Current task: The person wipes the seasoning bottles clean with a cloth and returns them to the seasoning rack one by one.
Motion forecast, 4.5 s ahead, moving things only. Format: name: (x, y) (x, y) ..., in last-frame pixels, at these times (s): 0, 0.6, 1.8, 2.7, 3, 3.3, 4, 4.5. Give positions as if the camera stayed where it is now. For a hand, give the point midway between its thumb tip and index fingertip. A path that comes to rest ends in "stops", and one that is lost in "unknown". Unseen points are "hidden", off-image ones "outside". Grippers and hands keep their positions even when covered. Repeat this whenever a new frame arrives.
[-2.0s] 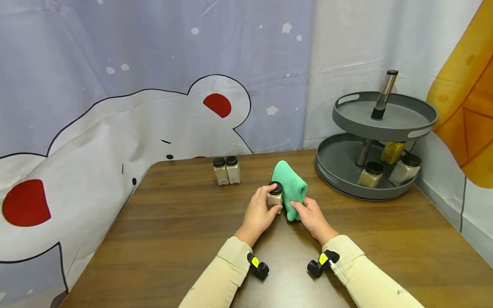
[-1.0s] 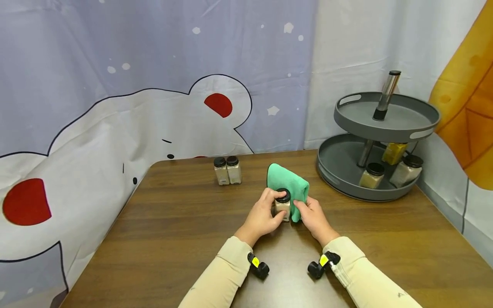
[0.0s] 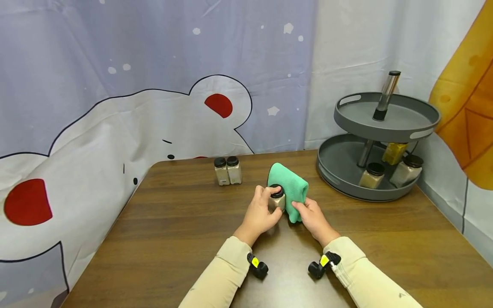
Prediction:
seasoning bottle with black cap: (277, 198) (280, 202) (280, 202) (277, 199) (269, 195) (261, 187) (282, 193) (281, 195)
green cleaning cloth: (291, 187) (291, 187) (291, 187) (290, 189) (295, 199) (305, 192) (290, 214) (289, 215)
left hand: (278, 197) (283, 198) (284, 198) (280, 194) (272, 190) (262, 177) (286, 189) (284, 190)
right hand: (291, 201) (289, 200) (291, 202) (290, 203) (300, 202) (311, 194) (295, 203) (296, 203)

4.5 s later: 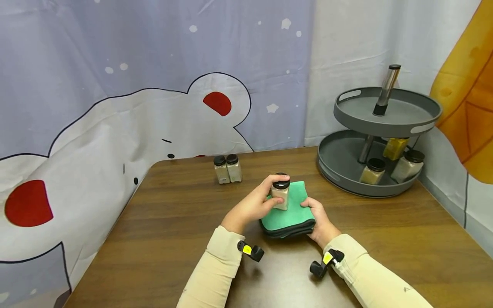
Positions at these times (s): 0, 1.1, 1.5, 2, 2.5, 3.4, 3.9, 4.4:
seasoning bottle with black cap: (280, 192) (287, 192) (271, 188) (269, 200) (277, 214) (269, 182) (271, 184) (282, 193)
green cleaning cloth: (290, 213) (287, 215) (287, 206) (296, 175) (286, 186) (370, 203) (375, 208) (382, 216)
left hand: (284, 188) (291, 189) (276, 182) (273, 191) (288, 203) (269, 176) (272, 178) (276, 183)
right hand: (296, 201) (293, 202) (300, 198) (300, 180) (292, 188) (368, 208) unknown

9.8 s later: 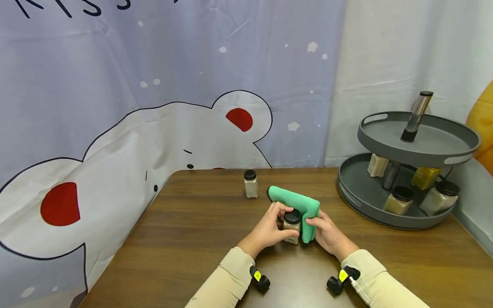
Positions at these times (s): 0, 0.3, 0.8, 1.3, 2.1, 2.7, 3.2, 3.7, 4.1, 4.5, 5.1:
seasoning bottle with black cap: (292, 227) (291, 224) (292, 221) (292, 213) (295, 220) (292, 212) (289, 212) (295, 216) stops
green cleaning cloth: (299, 207) (298, 204) (302, 203) (305, 201) stops
left hand: (293, 220) (293, 218) (294, 215) (293, 205) (294, 213) (292, 207) (289, 206) (292, 212) stops

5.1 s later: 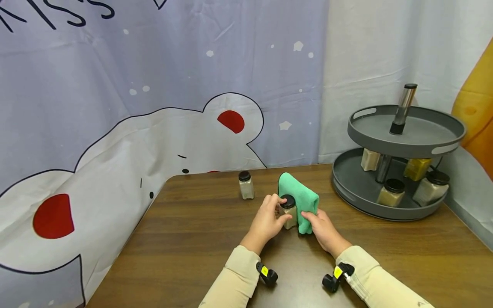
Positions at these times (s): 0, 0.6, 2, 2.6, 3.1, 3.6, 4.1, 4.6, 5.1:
green cleaning cloth: (301, 198) (303, 198) (303, 199) (300, 197) (304, 195) (304, 197) (304, 204) (357, 227) (379, 252)
right hand: (298, 211) (299, 210) (298, 211) (299, 210) (297, 207) (297, 209) (303, 213) (362, 228) (362, 263)

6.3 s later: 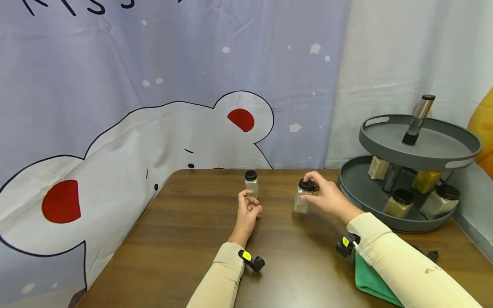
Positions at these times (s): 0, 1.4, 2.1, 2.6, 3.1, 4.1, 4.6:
seasoning bottle with black cap: (303, 196) (353, 172) stops
seasoning bottle with black cap: (251, 183) (251, 183) (251, 181) (262, 192) (287, 214) (293, 215) (292, 211)
green cleaning cloth: (376, 278) (376, 278) (376, 278) (376, 256) (349, 209) (299, 198) (302, 198)
left hand: (257, 199) (248, 187) (253, 181) (263, 189) (287, 213) (293, 218) (292, 214)
right hand: (301, 187) (351, 162) (357, 260) (379, 270) (353, 202) (297, 214) (305, 216)

